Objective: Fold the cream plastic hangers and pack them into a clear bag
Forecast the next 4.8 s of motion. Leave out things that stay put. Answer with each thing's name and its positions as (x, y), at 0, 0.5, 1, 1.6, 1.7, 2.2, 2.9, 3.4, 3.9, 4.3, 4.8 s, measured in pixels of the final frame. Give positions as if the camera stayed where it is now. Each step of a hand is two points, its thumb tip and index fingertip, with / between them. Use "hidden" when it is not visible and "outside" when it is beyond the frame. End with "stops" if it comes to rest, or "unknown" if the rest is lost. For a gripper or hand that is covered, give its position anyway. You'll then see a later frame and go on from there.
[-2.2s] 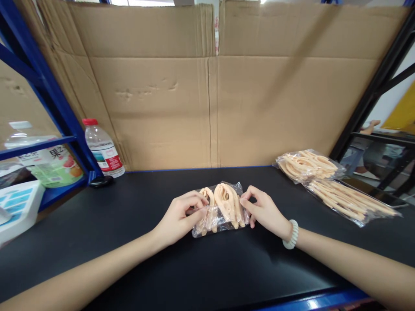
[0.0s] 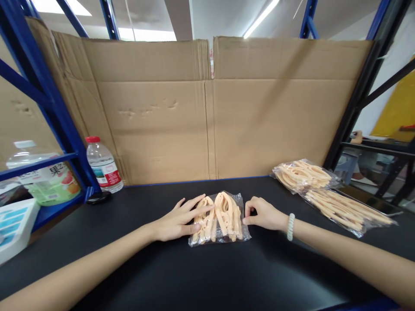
clear bag of folded cream hangers: (219, 219) (219, 219) (222, 220) (217, 221) (218, 220) (213, 221) (219, 222) (226, 225) (226, 221) (226, 222) (227, 226)
left hand: (202, 228)/(213, 206) (196, 230)/(212, 206) (199, 237)/(227, 205) (215, 245)/(217, 205) (217, 244)/(215, 206) (203, 210)/(205, 196) (196, 216)/(204, 211) (201, 210)/(196, 207) (208, 200)/(204, 186) (203, 201)/(203, 201) (203, 207)/(201, 212)
right hand: (245, 221)/(247, 220) (243, 222)/(247, 217) (243, 218)/(244, 211) (220, 201)/(219, 190) (217, 200)/(214, 188) (211, 196)/(213, 195) (246, 219)/(251, 214) (230, 194)/(233, 191) (234, 195)/(230, 186) (237, 194)/(236, 195) (242, 200)/(241, 207)

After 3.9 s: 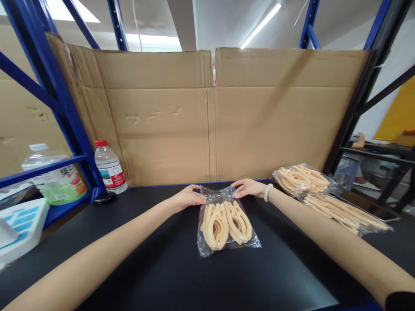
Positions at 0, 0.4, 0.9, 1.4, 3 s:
clear bag of folded cream hangers: (226, 223) (227, 224) (227, 228) (228, 232) (231, 225)
left hand: (209, 202)/(205, 188) (204, 203)/(204, 203) (204, 209)/(202, 214) (210, 216)/(206, 211) (228, 216)/(223, 206)
right hand: (235, 198)/(231, 189) (237, 197)/(237, 197) (242, 203)/(241, 210) (240, 215)/(238, 205) (240, 209)/(245, 200)

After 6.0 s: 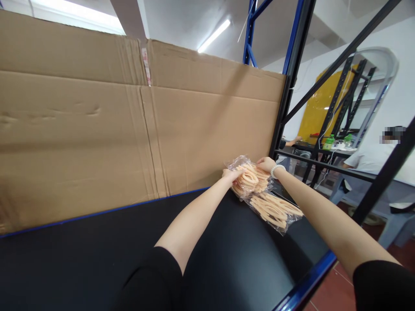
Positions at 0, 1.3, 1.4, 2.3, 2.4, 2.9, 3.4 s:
clear bag of folded cream hangers: (274, 210) (274, 210) (274, 210) (263, 231) (254, 239) (159, 274) (141, 265)
right hand: (254, 165)/(256, 163) (277, 187)/(274, 185) (278, 190)/(275, 188) (266, 228)/(257, 218) (261, 238)/(250, 228) (174, 276)/(161, 264) (186, 237)/(177, 247)

